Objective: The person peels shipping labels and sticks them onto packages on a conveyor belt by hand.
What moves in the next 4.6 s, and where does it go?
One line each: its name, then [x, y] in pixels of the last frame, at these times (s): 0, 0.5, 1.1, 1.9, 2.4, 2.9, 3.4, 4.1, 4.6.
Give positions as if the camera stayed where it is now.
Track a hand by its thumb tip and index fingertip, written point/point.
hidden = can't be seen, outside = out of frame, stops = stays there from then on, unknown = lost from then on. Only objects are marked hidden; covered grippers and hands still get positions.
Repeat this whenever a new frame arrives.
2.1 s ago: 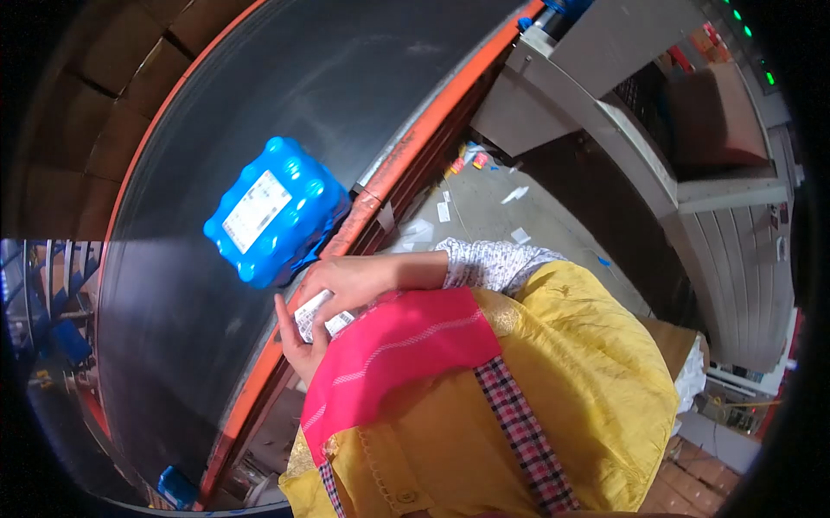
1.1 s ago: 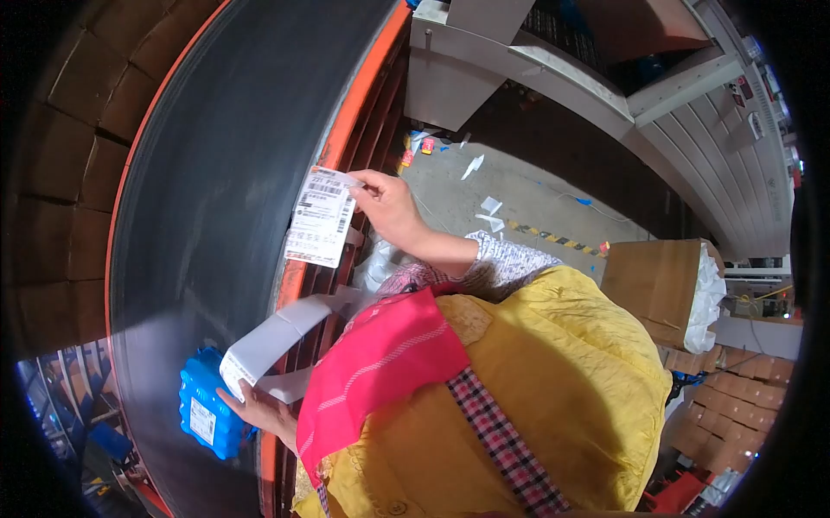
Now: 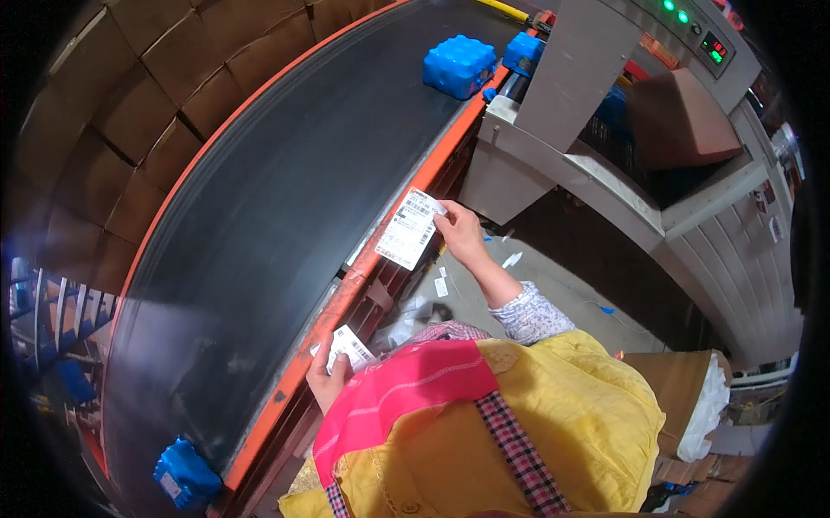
strip of shipping labels on white backing paper: [348, 350] [348, 346] [338, 354] [329, 363] [369, 353] [398, 306] [365, 288] [376, 315] [372, 315]
white shipping label: [410, 228] [424, 181] [393, 100] [304, 202] [181, 434] stops
white shipping label: hidden hidden hidden hidden [360, 345] [422, 302] [582, 241] [471, 194] [452, 170]
left hand: [343, 356]/[328, 333] [344, 353]/[334, 333] [333, 360]/[321, 344] [320, 368]/[309, 352] [346, 346]/[319, 320] [363, 278]/[367, 273] [316, 276]/[312, 265] [370, 320]/[354, 295] [365, 320]/[352, 300]
right hand: [436, 215]/[436, 205] [446, 179]/[449, 166] [410, 103]/[417, 92] [320, 217]/[327, 179] [360, 352]/[351, 345] [437, 295]/[436, 288] [539, 223]/[538, 211] [475, 205]/[475, 194] [457, 181]/[457, 171]

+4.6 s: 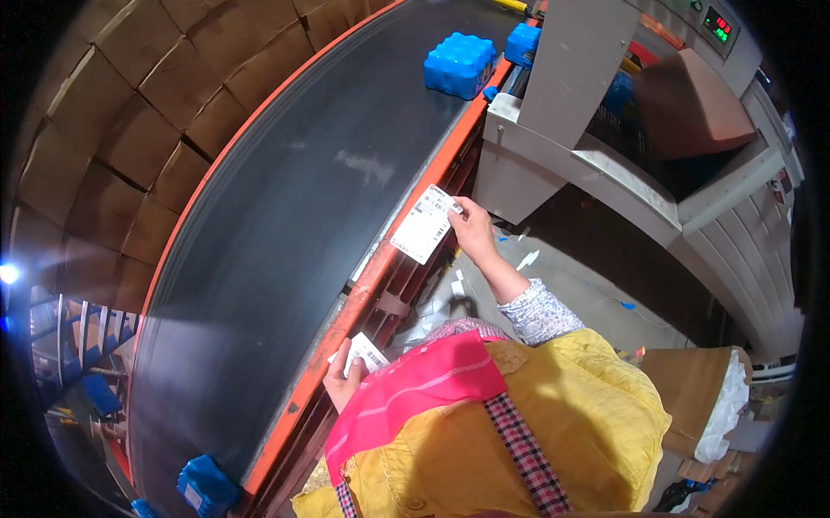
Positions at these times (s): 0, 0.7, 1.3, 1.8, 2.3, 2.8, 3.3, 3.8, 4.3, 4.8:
strip of shipping labels on white backing paper: [364, 355] [356, 356] [345, 364] [337, 368] [329, 394] [331, 400] [302, 403] [308, 375] [328, 366] [327, 372]
white shipping label: [425, 224] [411, 147] [364, 138] [301, 214] [183, 447] stops
white shipping label: hidden hidden hidden hidden [255, 442] [255, 450] [307, 303] [323, 279] [325, 282] [320, 286]
left hand: [357, 360]/[345, 341] [351, 360]/[337, 343] [341, 368]/[326, 354] [334, 373]/[319, 358] [323, 391]/[295, 375] [323, 393]/[328, 389] [293, 414]/[271, 415] [304, 379]/[281, 363] [322, 373]/[303, 353] [321, 380]/[302, 360]
right hand: [449, 212]/[450, 200] [440, 140]/[446, 128] [376, 139]/[377, 113] [335, 217]/[340, 179] [318, 381]/[300, 371] [330, 386]/[321, 385] [372, 240]/[366, 230] [364, 254]/[357, 249] [371, 253]/[366, 245] [374, 249]/[369, 241]

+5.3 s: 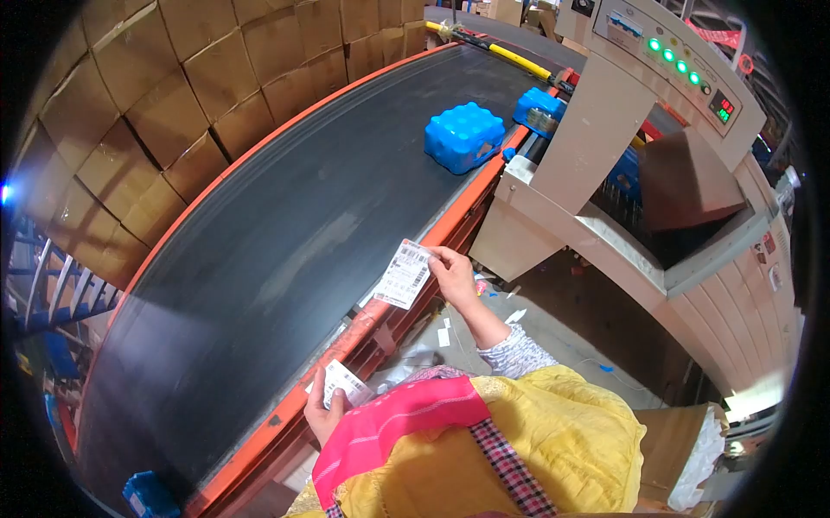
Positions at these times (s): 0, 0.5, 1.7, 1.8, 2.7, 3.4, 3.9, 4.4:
strip of shipping labels on white backing paper: [342, 385] [339, 391] [335, 391] [335, 392] [357, 404] [304, 375] [343, 355] [369, 351]
white shipping label: [405, 273] [411, 256] [317, 254] [307, 264] [215, 365] stops
white shipping label: hidden hidden hidden hidden [340, 394] [397, 266] [424, 241] [439, 239]
left hand: [339, 392]/[320, 368] [334, 397]/[318, 377] [331, 397]/[315, 377] [331, 398]/[315, 378] [345, 396]/[347, 399] [275, 390]/[256, 387] [336, 358]/[322, 340] [365, 353]/[360, 337]
right hand: [430, 258]/[427, 251] [436, 239]/[440, 227] [327, 271]/[337, 231] [318, 283]/[329, 241] [352, 390]/[346, 385] [423, 256]/[420, 248] [448, 235]/[446, 229] [459, 233]/[461, 226]

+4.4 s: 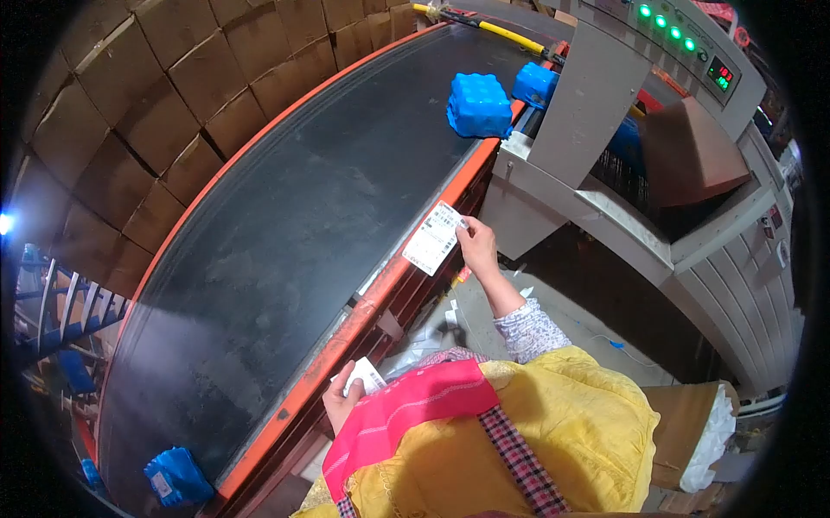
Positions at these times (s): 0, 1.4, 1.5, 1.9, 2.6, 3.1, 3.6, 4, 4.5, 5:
strip of shipping labels on white backing paper: [363, 378] [365, 378] [360, 375] [352, 369] [343, 381] [338, 395] [345, 405] [301, 401] [296, 421] [350, 397]
white shipping label: [434, 238] [433, 166] [423, 147] [387, 147] [304, 246] [184, 490] stops
white shipping label: hidden hidden hidden hidden hidden [324, 389] [328, 401] [335, 356] [380, 273] [409, 249]
left hand: [358, 381]/[352, 363] [362, 382]/[354, 368] [358, 380]/[350, 366] [349, 374]/[341, 361] [339, 384]/[331, 370] [331, 395]/[308, 379] [335, 400]/[337, 395] [278, 428]/[274, 426] [292, 424]/[283, 416] [349, 403]/[338, 386]
right hand: [458, 228]/[459, 219] [452, 158]/[458, 149] [446, 142]/[454, 133] [408, 144]/[419, 126] [330, 249]/[339, 210] [330, 391]/[316, 383] [340, 392]/[338, 387] [358, 317]/[355, 314] [411, 249]/[406, 243] [440, 232]/[435, 227]

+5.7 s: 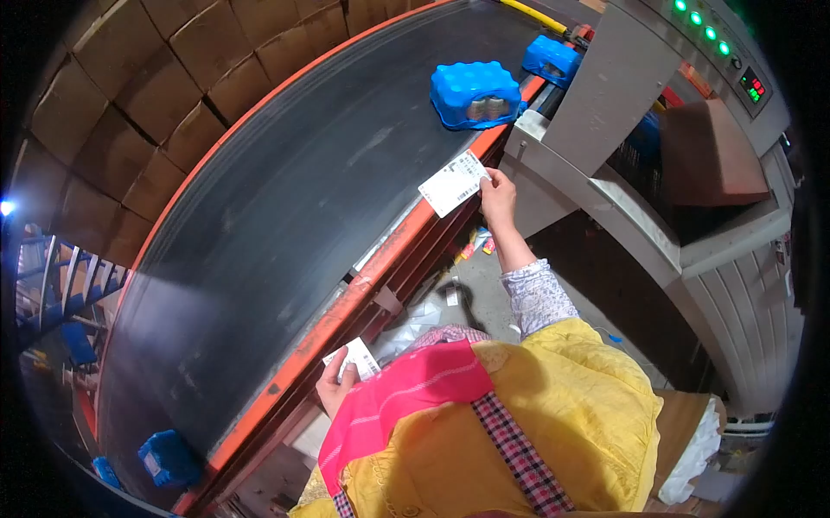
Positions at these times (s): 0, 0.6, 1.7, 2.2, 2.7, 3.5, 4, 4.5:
strip of shipping labels on white backing paper: [354, 360] [356, 355] [332, 369] [323, 387] [306, 396] [273, 414] [321, 375] [323, 374]
white shipping label: [454, 183] [441, 105] [300, 222] [147, 454] stops
white shipping label: hidden hidden hidden [193, 473] [199, 494] [294, 329] [306, 298] [392, 141]
left hand: [352, 365]/[345, 349] [354, 360]/[346, 344] [332, 376]/[324, 360] [328, 391]/[296, 365] [302, 390]/[312, 384] [264, 416]/[243, 409] [316, 382]/[302, 362] [320, 379]/[308, 361]
right hand: [483, 178]/[482, 172] [462, 105]/[470, 95] [329, 232]/[339, 191] [328, 383]/[313, 377] [325, 373]/[318, 371] [378, 250]/[370, 244] [377, 257]/[373, 249] [422, 135]/[430, 122]

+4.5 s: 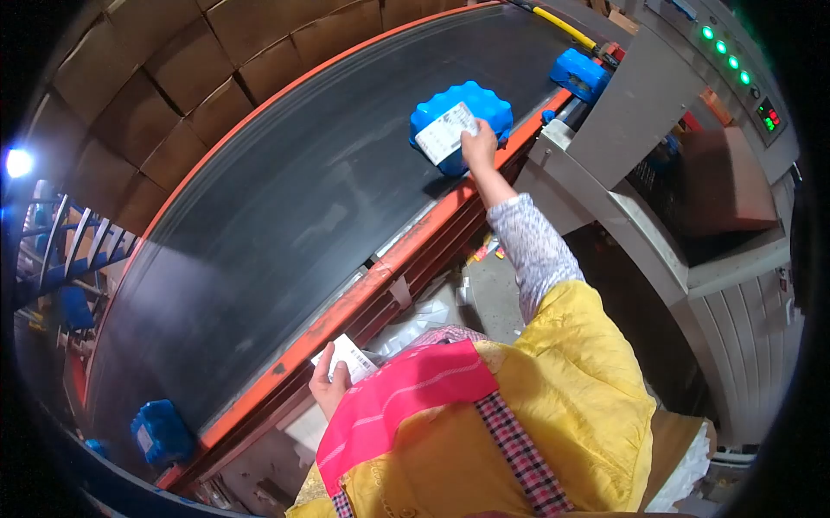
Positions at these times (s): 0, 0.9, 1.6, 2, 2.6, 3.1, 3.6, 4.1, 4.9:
strip of shipping labels on white backing paper: [346, 360] [341, 360] [331, 367] [320, 382] [329, 373] [285, 375] [316, 364] [350, 349] [344, 353]
white shipping label: [446, 132] [342, 192] [236, 295] [129, 431] stops
white shipping label: hidden hidden hidden [309, 373] [317, 360] [385, 242] [405, 228] [454, 163] [399, 148]
left hand: [342, 365]/[332, 345] [338, 364]/[327, 344] [328, 370]/[318, 352] [316, 380]/[288, 361] [301, 373]/[319, 368] [266, 391]/[240, 391] [310, 364]/[287, 346] [347, 352]/[334, 332] [341, 356]/[327, 338]
right hand: [466, 131]/[475, 119] [339, 225]/[344, 185] [277, 293]/[275, 253] [309, 373]/[296, 364] [337, 352]/[329, 347] [414, 227]/[410, 219] [435, 217]/[435, 207] [474, 163]/[482, 151] [374, 177]/[378, 152]

